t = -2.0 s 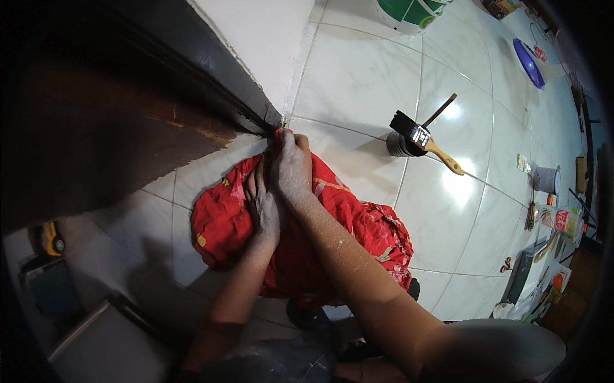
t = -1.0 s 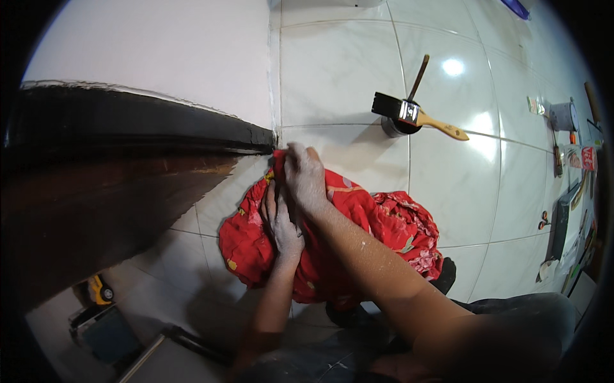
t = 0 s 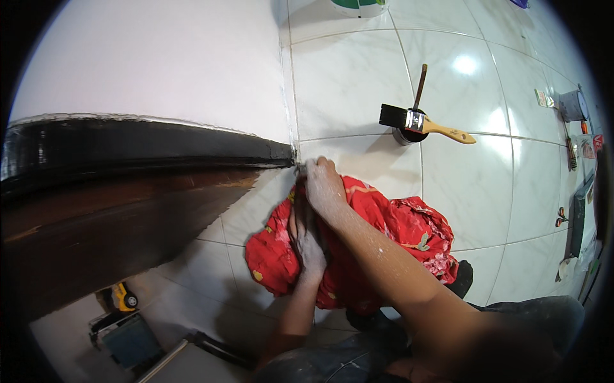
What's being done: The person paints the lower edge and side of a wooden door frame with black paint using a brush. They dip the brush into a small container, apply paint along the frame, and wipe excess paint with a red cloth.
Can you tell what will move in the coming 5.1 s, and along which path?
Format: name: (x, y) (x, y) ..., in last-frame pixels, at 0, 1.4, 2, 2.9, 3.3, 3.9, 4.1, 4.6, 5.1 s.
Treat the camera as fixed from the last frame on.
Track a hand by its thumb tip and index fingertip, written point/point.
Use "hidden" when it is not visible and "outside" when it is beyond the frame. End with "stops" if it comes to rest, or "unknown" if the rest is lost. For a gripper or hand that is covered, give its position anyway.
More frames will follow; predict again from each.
red patterned cloth: (347, 239) (528, 141) (537, 139) stops
small black paint can with stir stick: (410, 132) (410, 132) (401, 133) (434, 124) hidden hidden hidden hidden hidden
left hand: (323, 223)/(308, 199) (351, 260)/(343, 221) (408, 155)/(375, 121) (450, 146)/(427, 104) unknown
right hand: (310, 177)/(312, 172) (540, 150)/(535, 119) (440, 145)/(446, 121) unknown

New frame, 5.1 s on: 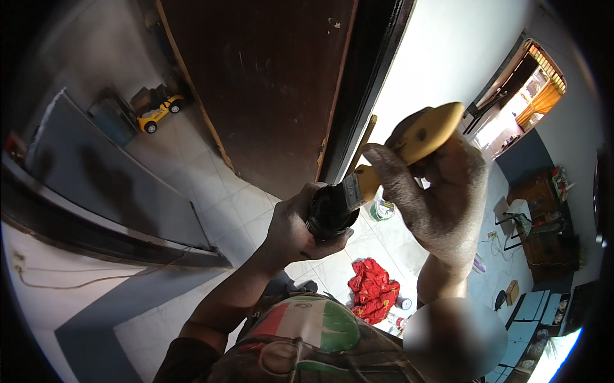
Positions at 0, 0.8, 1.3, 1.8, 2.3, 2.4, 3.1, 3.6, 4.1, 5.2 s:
paintbrush with yellow wooden handle: (384, 168) (393, 187) (407, 184) (406, 189) (424, 174) (403, 182) (405, 240) (417, 171) outside hidden
small black paint can with stir stick: (331, 213) (318, 231) (316, 223) (307, 208) (326, 202) (324, 205) (319, 194) (319, 181) (233, 128) (217, 77)
left hand: (351, 234)/(336, 197) (345, 247)/(326, 206) (344, 237)/(324, 195) (337, 227)/(314, 187) (344, 218)/(321, 177) (343, 218)/(318, 179) (339, 213)/(311, 181) (315, 190)/(311, 169) (243, 131)/(249, 130) (209, 93)/(220, 84)
right hand: (375, 160)/(393, 137) (403, 163)/(416, 134) (437, 163)/(440, 144) (432, 165)/(430, 155) (443, 177)/(444, 168) (425, 199)/(424, 179) (432, 268)/(438, 234) (444, 184)/(438, 175) outside unknown

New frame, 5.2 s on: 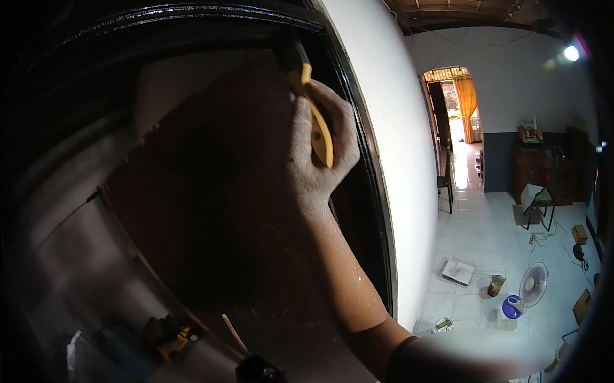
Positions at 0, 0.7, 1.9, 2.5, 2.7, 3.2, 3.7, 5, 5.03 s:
paintbrush with yellow wooden handle: (307, 94) (307, 85) (301, 90) (260, 90) (299, 93) (137, 153) (293, 86) (124, 129) (107, 140)
small black paint can with stir stick: (257, 371) (253, 373) (246, 382) outside outside outside outside outside outside
left hand: (252, 374)/(254, 361) (275, 375)/(259, 369) outside/(249, 373) outside outside outside outside outside outside
right hand: (307, 100)/(316, 83) (303, 101)/(309, 86) (294, 101)/(308, 84) (253, 111)/(263, 87) (288, 107)/(299, 90) (146, 185)/(141, 140) (277, 100)/(290, 81) (118, 167)/(128, 113) (102, 185)/(108, 121)

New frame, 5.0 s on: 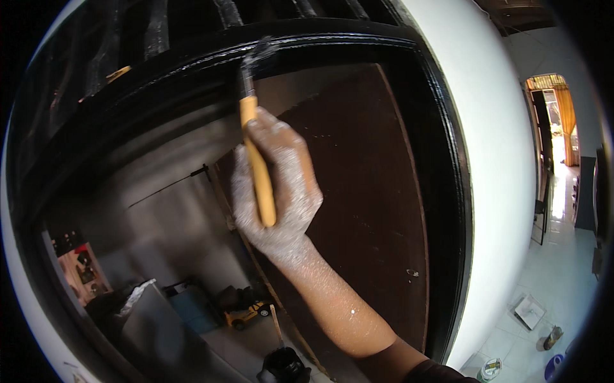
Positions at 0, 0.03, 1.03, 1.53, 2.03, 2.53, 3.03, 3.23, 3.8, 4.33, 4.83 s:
paintbrush with yellow wooden handle: (251, 129) (237, 136) (135, 192) (327, 124) (317, 124) (303, 121) (94, 228) (146, 175) (74, 236) (86, 209) (70, 222)
small black paint can with stir stick: (284, 367) (285, 367) (261, 380) outside outside outside outside outside outside outside outside
left hand: (279, 359)/(290, 358) (273, 357)/(287, 359) outside/(261, 369) outside/(247, 382) outside outside outside outside outside outside outside
right hand: (245, 156)/(256, 118) (229, 167)/(238, 124) (145, 224)/(132, 191) (324, 139)/(338, 119) (315, 138)/(323, 121) (316, 140)/(319, 121) (107, 246)/(92, 229) (151, 195)/(144, 171) (88, 249)/(76, 235) (91, 222)/(80, 204) (79, 235)/(66, 220)

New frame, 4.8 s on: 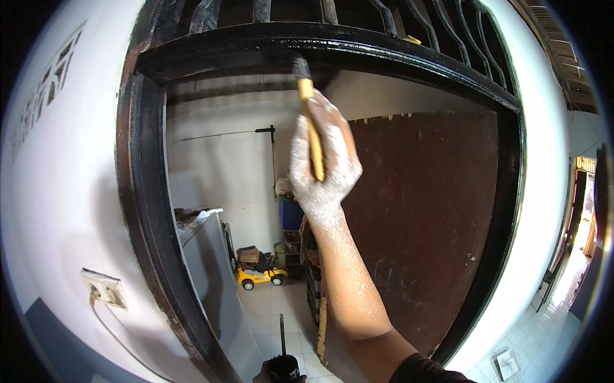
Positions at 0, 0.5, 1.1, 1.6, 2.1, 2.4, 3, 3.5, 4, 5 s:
paintbrush with yellow wooden handle: (308, 103) (291, 111) (274, 57) outside (191, 3) (169, 10) (153, 10) (156, 13) outside (500, 355)
small black paint can with stir stick: (282, 369) (278, 370) (275, 372) (287, 373) (291, 374) (291, 375) (290, 374) (294, 376) (308, 380) outside
left hand: (307, 378)/(286, 358) (305, 380)/(283, 361) (302, 382)/(279, 361) (312, 382)/(291, 362) outside/(295, 363) outside/(295, 365) outside/(296, 367) outside/(303, 371) outside/(316, 374) outside
right hand: (306, 121)/(310, 99) (286, 130)/(292, 108) (260, 56)/(276, 53) outside outside outside outside outside outside outside

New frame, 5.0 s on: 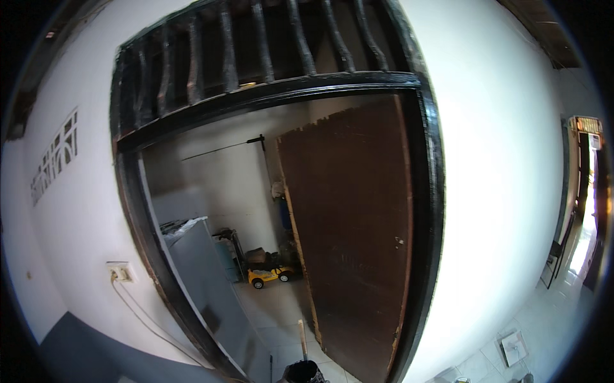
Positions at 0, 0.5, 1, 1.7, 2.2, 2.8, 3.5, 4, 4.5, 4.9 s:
paintbrush with yellow wooden handle: (384, 346) (446, 379) (426, 367) (338, 364) (318, 376) (323, 363) (356, 359) (348, 367) outside outside
small black paint can with stir stick: (302, 372) (317, 378) outside outside outside outside outside outside outside (316, 381)
left hand: (294, 367)/(310, 371) (309, 370)/(330, 380) outside/(331, 376) outside/(334, 382) outside outside/(308, 377) outside/(316, 376) outside/(320, 372) outside/(319, 371) outside/(312, 371)
right hand: outside (454, 377)/(451, 376) (437, 363)/(433, 359) (329, 371)/(330, 360) outside/(314, 377) (318, 356)/(325, 351) (355, 347)/(357, 341) (354, 368)/(356, 347) outside outside

